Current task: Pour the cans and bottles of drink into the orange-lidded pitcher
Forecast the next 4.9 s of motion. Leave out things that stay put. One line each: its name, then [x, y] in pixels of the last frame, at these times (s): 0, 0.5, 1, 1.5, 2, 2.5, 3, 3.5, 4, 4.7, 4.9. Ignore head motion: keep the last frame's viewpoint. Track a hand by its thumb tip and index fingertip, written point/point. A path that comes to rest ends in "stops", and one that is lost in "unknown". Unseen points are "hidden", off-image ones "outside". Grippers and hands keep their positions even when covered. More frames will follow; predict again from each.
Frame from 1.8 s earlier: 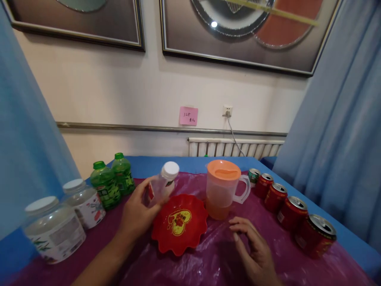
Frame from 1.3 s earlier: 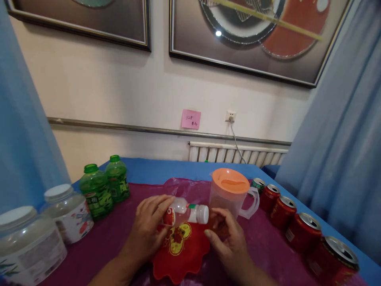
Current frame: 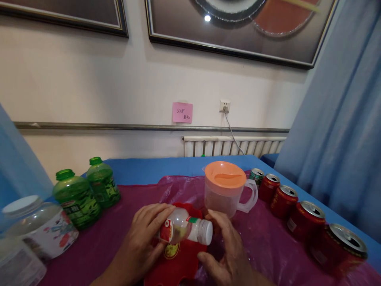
clear bottle with red and green label: [180, 226] [180, 227] [181, 228] [182, 229] [183, 230] [183, 230] [182, 229] [179, 231] [180, 234] [167, 218] [164, 213]
white bottle cap: [205, 232] [206, 233] [207, 234] [208, 234] [209, 235] [210, 235] [210, 234] [207, 237] [211, 242] [227, 271] [226, 272]
left hand: [164, 232]/[174, 210] [164, 232]/[175, 211] [163, 233]/[176, 211] [164, 234]/[177, 212] [164, 235]/[177, 212] [164, 235]/[177, 213] [163, 234]/[176, 212] [160, 234]/[174, 213] [163, 237]/[177, 217] [168, 228]/[161, 203] [166, 223]/[160, 203]
right hand: [204, 255]/[212, 215] [208, 245]/[207, 221] [209, 251]/[211, 219] [211, 246]/[211, 222] [209, 248]/[209, 225] [207, 250]/[211, 221] [212, 247]/[212, 222] [210, 249]/[208, 226] [209, 254]/[209, 230] [229, 276]/[229, 267] [229, 285]/[230, 271]

